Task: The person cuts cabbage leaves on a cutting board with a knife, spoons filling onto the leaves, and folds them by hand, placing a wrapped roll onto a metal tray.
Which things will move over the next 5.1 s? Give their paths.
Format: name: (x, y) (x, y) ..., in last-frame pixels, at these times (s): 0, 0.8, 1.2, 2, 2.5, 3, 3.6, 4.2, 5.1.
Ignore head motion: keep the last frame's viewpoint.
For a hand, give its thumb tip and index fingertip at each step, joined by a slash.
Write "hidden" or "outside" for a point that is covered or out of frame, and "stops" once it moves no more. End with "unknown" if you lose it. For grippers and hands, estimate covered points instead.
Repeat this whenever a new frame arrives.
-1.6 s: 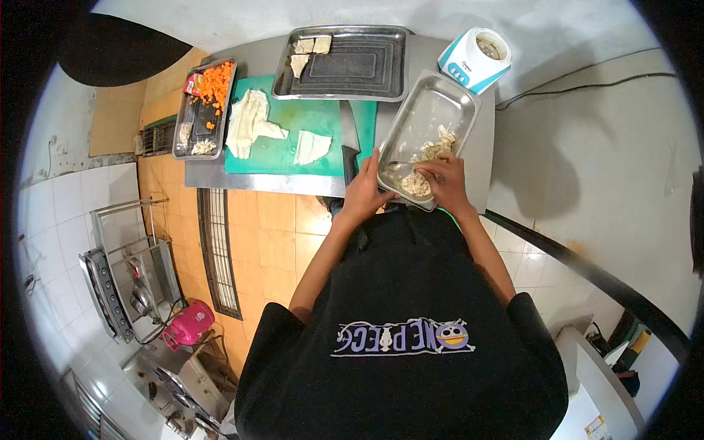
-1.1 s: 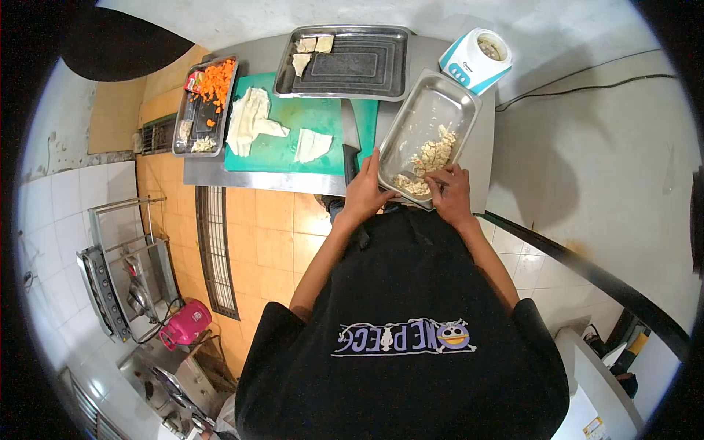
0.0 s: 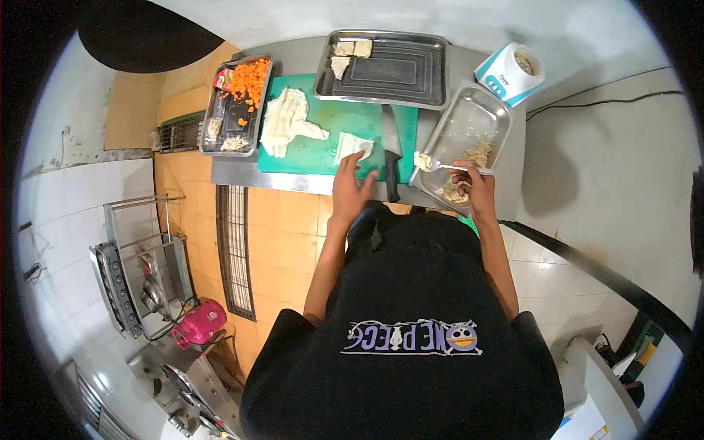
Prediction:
metal spoon: (442, 166) (362, 156) (362, 153) (356, 153) (357, 153) (358, 153) (359, 154) (369, 153) (366, 155)
spoonful of beige filling: (421, 161) (351, 146) (349, 144) (345, 145) (348, 144) (345, 144) (347, 145) (350, 147) hidden
left hand: (376, 172)/(364, 152) (343, 160)/(334, 133) (346, 162)/(333, 133) (349, 175)/(341, 141) (353, 174)/(353, 145) unknown
right hand: (464, 163)/(454, 165) (374, 172)/(373, 160) (371, 171)/(369, 157) (365, 175)/(364, 160) (363, 178)/(363, 161) (364, 178)/(364, 162) (367, 179)/(366, 162) (382, 168)/(378, 159) (384, 166)/(377, 159)

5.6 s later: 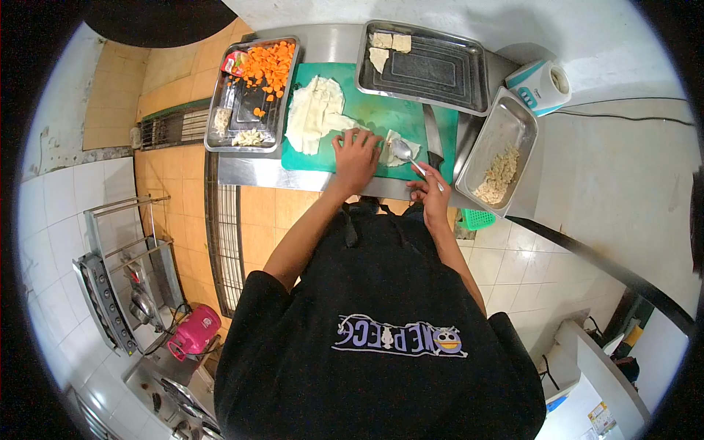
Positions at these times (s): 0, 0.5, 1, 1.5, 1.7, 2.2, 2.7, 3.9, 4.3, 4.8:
left hand: (379, 153)/(381, 137) (395, 134)/(387, 131) (388, 132)/(383, 129) (393, 143)/(391, 131) (393, 160)/(395, 144) (394, 159)/(395, 144) (393, 156)/(394, 139) (391, 176)/(388, 138) stops
right hand: (428, 170)/(419, 162) (428, 171)/(419, 163) (429, 173)/(420, 165) (431, 173)/(421, 165) (430, 173)/(421, 165) (430, 173)/(421, 165) (433, 179)/(424, 172) (416, 180)/(412, 165) stops

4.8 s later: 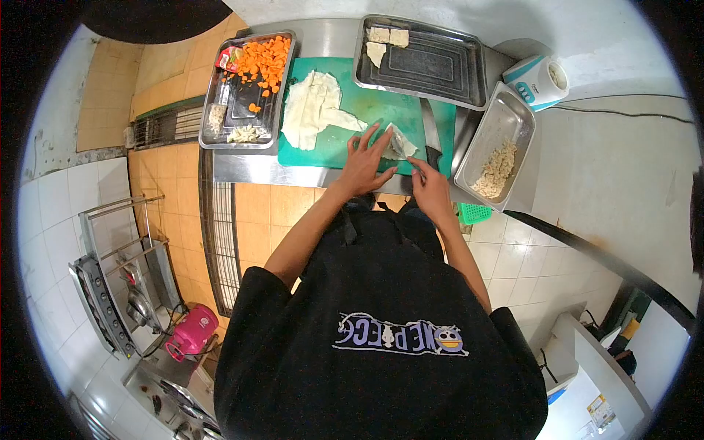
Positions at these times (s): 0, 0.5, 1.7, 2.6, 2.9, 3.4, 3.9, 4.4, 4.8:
metal spoon: (404, 155) (402, 155) (403, 154) (416, 151) (416, 151) (421, 153) (418, 151) (413, 152) (417, 133)
left hand: (395, 170)/(390, 131) (391, 172)/(387, 134) (398, 180)/(386, 138) (401, 174)/(398, 136) (400, 172)/(400, 138) (400, 156)/(399, 132) (399, 153)/(398, 133) (388, 151)/(388, 130) (382, 146)/(387, 130)
right hand: (415, 172)/(411, 160) (414, 172)/(409, 160) (415, 175)/(411, 161) (423, 176)/(423, 162) (424, 175)/(422, 160) (430, 172)/(428, 161) (428, 172)/(427, 160) (425, 167)/(420, 158) (441, 142)/(434, 136)

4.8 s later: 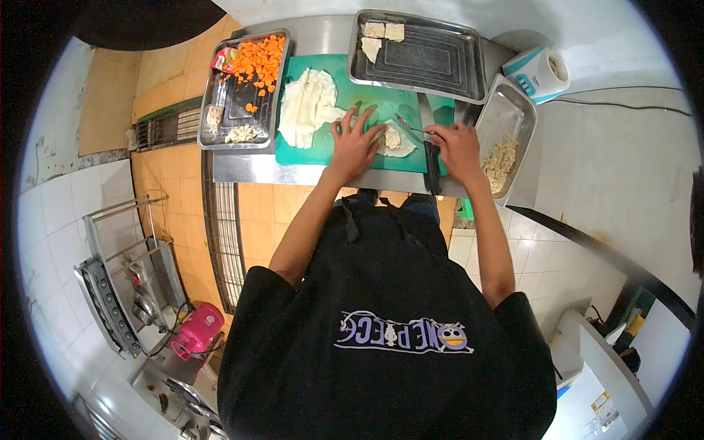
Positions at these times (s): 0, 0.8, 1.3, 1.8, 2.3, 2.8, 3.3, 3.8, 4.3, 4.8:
metal spoon: (414, 129) (401, 126) (396, 124) (396, 128) (398, 132) (399, 125) (406, 129) (413, 125) (392, 122) (392, 122)
left hand: (379, 142)/(383, 126) (374, 135)/(390, 124) (372, 135)/(389, 126) (372, 135)/(388, 125) (372, 135)/(388, 123) (365, 138)/(368, 128) (371, 145)/(368, 140) (374, 144)/(368, 141) (372, 139)/(367, 135) (373, 137)/(369, 131)
right hand: (439, 137)/(432, 131) (439, 126)/(421, 117) (437, 126)/(420, 119) (437, 127)/(420, 118) (440, 131)/(421, 121) (446, 138)/(437, 131) (431, 143)/(427, 133) (424, 145)/(422, 129) (410, 157)/(409, 150) (398, 158)/(398, 150)

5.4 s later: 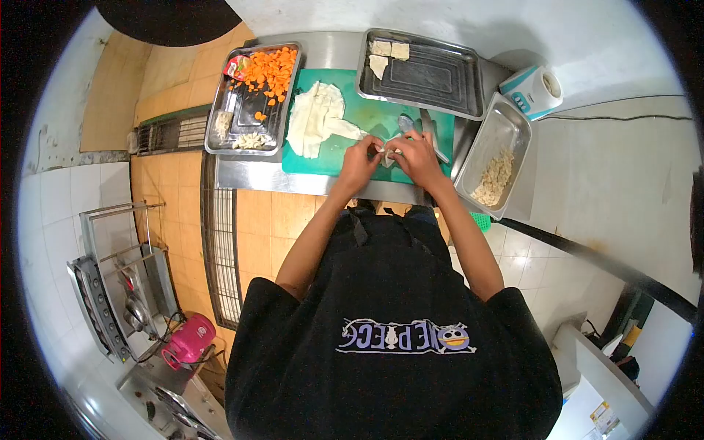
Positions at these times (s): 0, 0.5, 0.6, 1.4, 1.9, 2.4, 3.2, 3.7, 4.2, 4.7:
right hand: (391, 157)/(389, 149) (387, 154)/(389, 146) (386, 154)/(389, 146) (384, 153)/(387, 150) (385, 156)/(386, 148) (398, 152)/(393, 146) (391, 154)/(394, 148) (395, 157)/(400, 150) stops

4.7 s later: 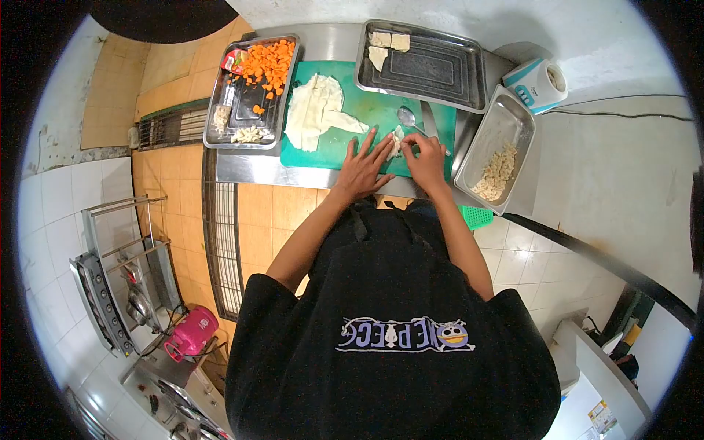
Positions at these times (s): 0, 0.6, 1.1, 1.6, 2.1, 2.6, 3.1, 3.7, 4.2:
right hand: (401, 145)/(405, 142) (408, 143)/(410, 140) (402, 135)/(397, 126) (399, 133)/(402, 127) (395, 136)/(397, 133) (393, 141)/(394, 137) (391, 153)/(390, 145) (395, 159)/(393, 149) (384, 171)/(393, 141)

